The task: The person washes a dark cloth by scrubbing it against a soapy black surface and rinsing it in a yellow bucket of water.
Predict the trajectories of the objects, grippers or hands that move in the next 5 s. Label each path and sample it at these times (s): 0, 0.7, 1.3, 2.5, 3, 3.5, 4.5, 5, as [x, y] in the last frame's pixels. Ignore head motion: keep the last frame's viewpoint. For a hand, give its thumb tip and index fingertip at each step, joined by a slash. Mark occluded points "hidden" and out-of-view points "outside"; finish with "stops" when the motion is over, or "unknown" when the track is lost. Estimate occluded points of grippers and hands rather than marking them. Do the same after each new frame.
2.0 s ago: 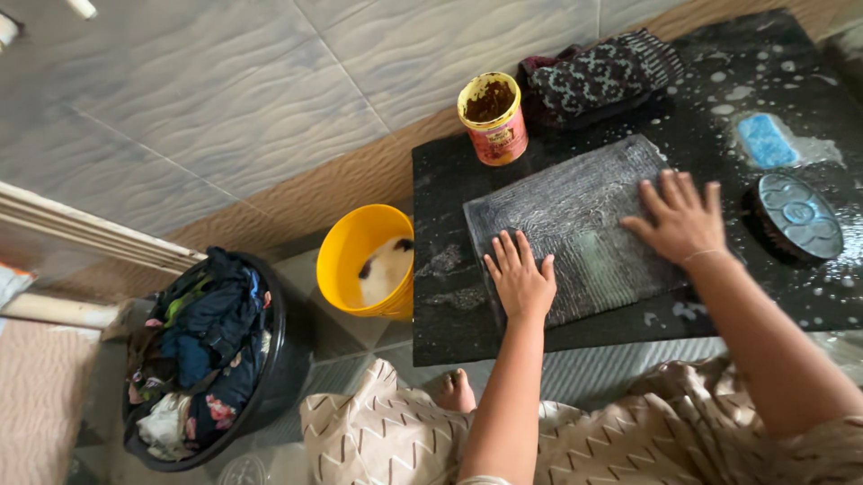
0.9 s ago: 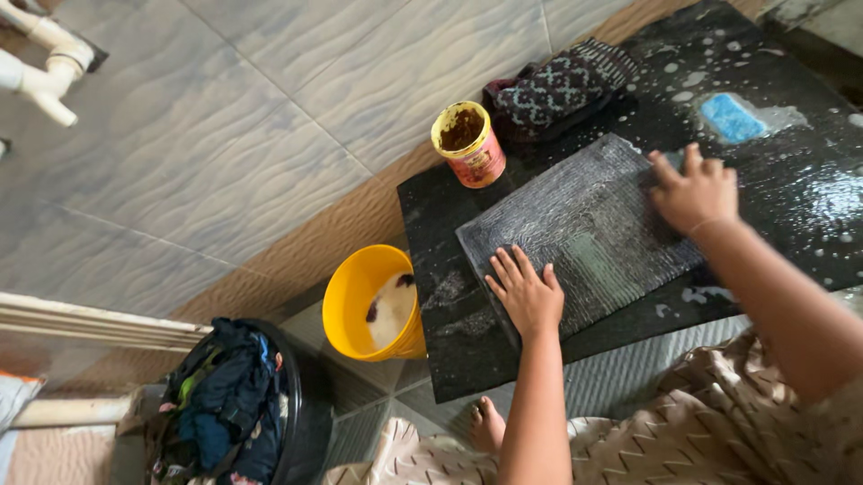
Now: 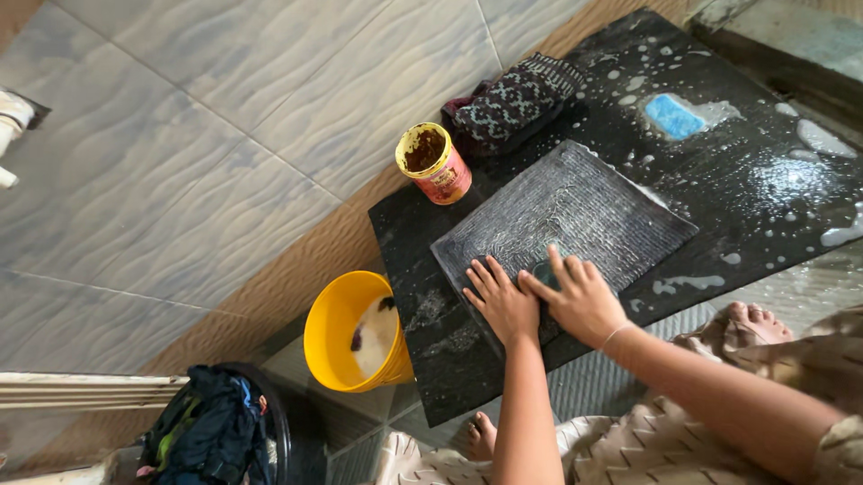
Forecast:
oval blue-black scrub brush: [558, 287] [571, 275] [512, 309] [532, 192] [516, 315] [540, 291] [542, 240] [489, 297]
left hand: [522, 272]/[487, 258] [524, 270]/[497, 257] [466, 302]/[444, 285] [458, 300]/[434, 287] stops
right hand: [557, 294]/[526, 265] [567, 281]/[546, 254] [512, 319]/[483, 303] [523, 198]/[509, 167] [520, 333]/[487, 318] [536, 295]/[520, 281] [533, 250]/[515, 229] [483, 311]/[461, 288]

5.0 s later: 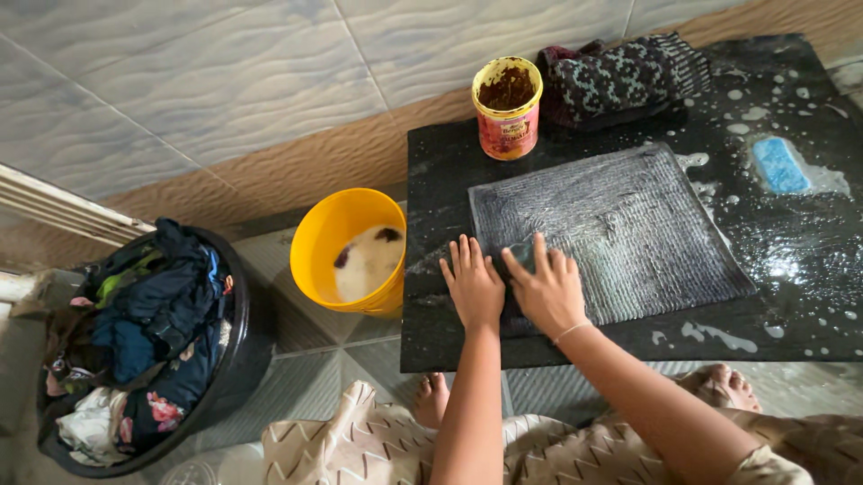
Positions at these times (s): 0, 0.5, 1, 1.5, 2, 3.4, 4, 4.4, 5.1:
dark grey ribbed cloth: [603, 238] [603, 238] [603, 238] [603, 238] [603, 238] [603, 238] [602, 229] [609, 229] [624, 220]
oval blue-black scrub brush: [535, 271] [662, 208] [701, 198] [545, 247] [621, 192] [777, 245] [810, 239] [804, 232] [815, 229]
left hand: [488, 258]/[471, 239] [489, 258]/[472, 239] [491, 254]/[474, 235] [491, 250]/[475, 232] [496, 249]/[481, 229] [492, 249]/[480, 235] [523, 275]/[481, 277] [515, 248]/[509, 234] [744, 229]/[700, 216]
right hand: [516, 282]/[505, 250] [637, 206]/[643, 171] [672, 198]/[678, 163] [533, 257]/[517, 233] [606, 197]/[597, 170] [746, 241]/[768, 209] [775, 235]/[808, 207] [766, 231]/[801, 202] [778, 227]/[812, 198]

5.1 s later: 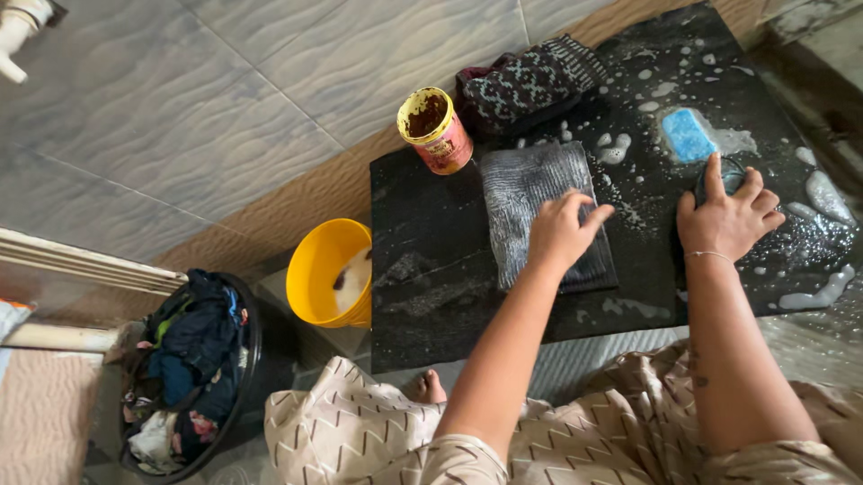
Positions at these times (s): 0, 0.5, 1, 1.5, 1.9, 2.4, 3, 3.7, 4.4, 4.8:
dark grey ribbed cloth: [543, 216] [546, 235] [523, 254] [528, 228] stops
oval blue-black scrub brush: [721, 197] [715, 195] [516, 237] [599, 178] [517, 205] [482, 246] [518, 243] [529, 268] [527, 262] [608, 178]
left hand: [614, 211]/[589, 204] [545, 264]/[532, 219] [484, 281]/[444, 259] [482, 274]/[455, 248] stops
right hand: [689, 199]/[712, 167] [682, 204]/[704, 166] [499, 257]/[492, 224] [577, 190]/[577, 163] [508, 221]/[490, 192] [475, 253]/[457, 228] [505, 252]/[492, 221] [515, 278]/[500, 251] [519, 277]/[497, 244] [586, 184]/[586, 146]

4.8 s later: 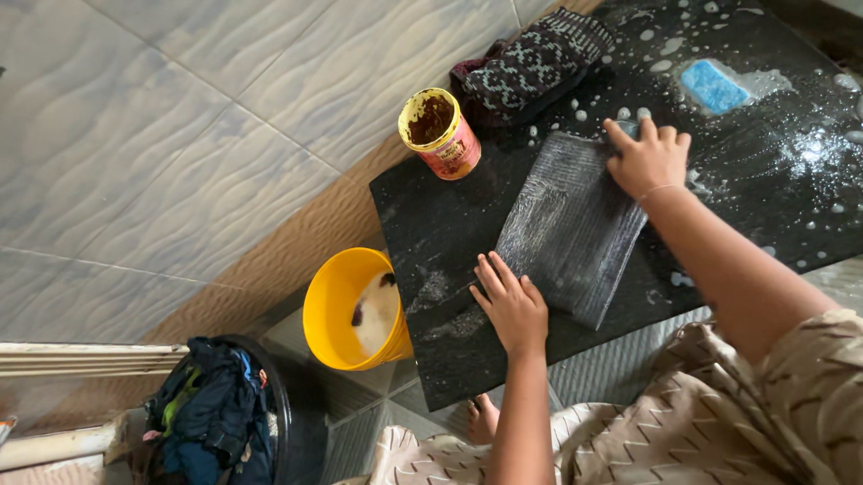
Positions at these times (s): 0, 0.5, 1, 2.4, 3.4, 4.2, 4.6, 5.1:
dark grey ribbed cloth: [572, 226] [572, 226] [572, 226] [574, 143] [573, 204] stops
oval blue-black scrub brush: [636, 147] [552, 195] [536, 251] [768, 149] [549, 246] [581, 157] [490, 253] [553, 174]
left hand: [524, 277]/[490, 255] [522, 273]/[488, 250] [531, 264]/[493, 242] [520, 133]/[511, 136] [540, 284]/[494, 256] [520, 290]/[486, 260] [530, 286]/[485, 260] [523, 286]/[489, 256]
right hand: [613, 158]/[605, 118] [544, 222]/[515, 189] [527, 270]/[503, 239] [728, 166]/[753, 126] [545, 268]/[518, 256] [561, 177]/[543, 144] [479, 274]/[455, 259] [535, 184]/[522, 168]

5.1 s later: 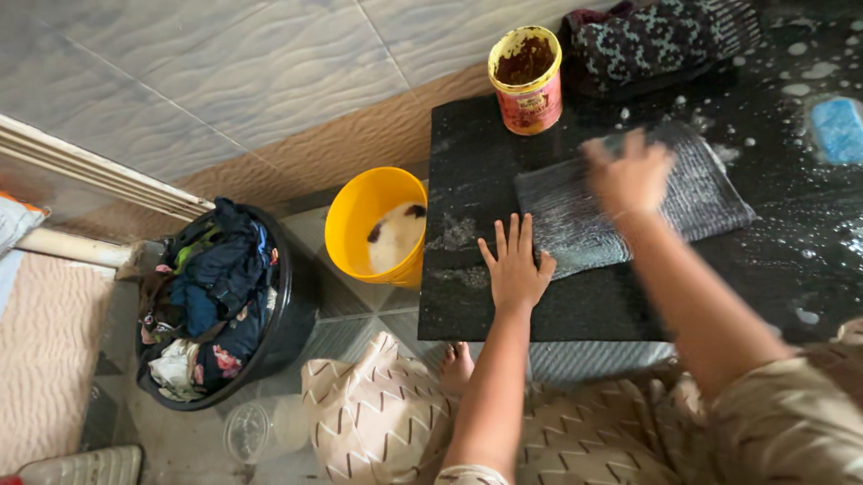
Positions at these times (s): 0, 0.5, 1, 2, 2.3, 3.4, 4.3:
oval blue-black scrub brush: [620, 162] [711, 161] [614, 217] [703, 201] [621, 222] [644, 209] [576, 223]
right hand: [599, 166]/[593, 145] [675, 171]/[683, 137] [598, 229]/[588, 196] [677, 207]/[669, 177] [604, 228]/[590, 197] [611, 230]/[618, 180] [560, 247]/[545, 211]

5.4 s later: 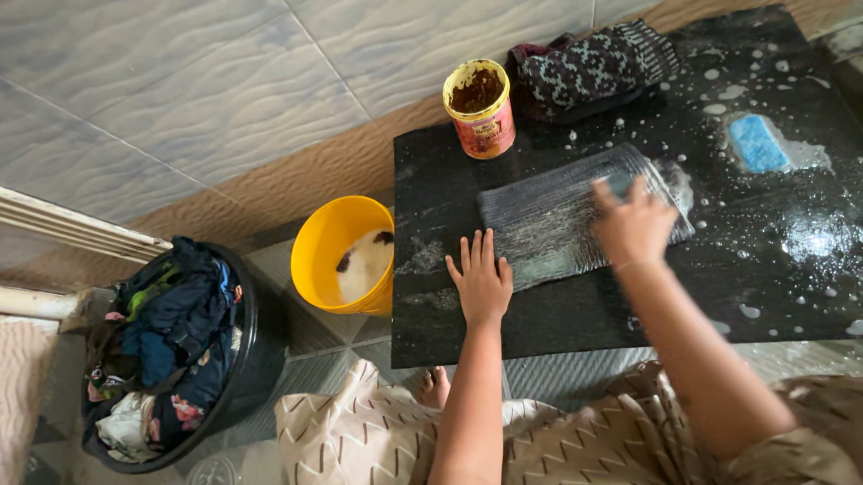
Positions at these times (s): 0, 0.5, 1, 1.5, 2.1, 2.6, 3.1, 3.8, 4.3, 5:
oval blue-black scrub brush: [622, 202] [660, 170] [551, 211] [514, 221] [559, 170] [660, 205] [563, 254] [568, 249] [556, 261] [530, 262]
right hand: [597, 223]/[594, 184] [638, 186]/[635, 145] [542, 233]/[525, 199] [507, 238]/[486, 212] [538, 182]/[541, 159] [631, 215]/[630, 177] [544, 270]/[533, 235] [549, 264]/[538, 230] [544, 266]/[529, 236] [523, 273]/[505, 241]

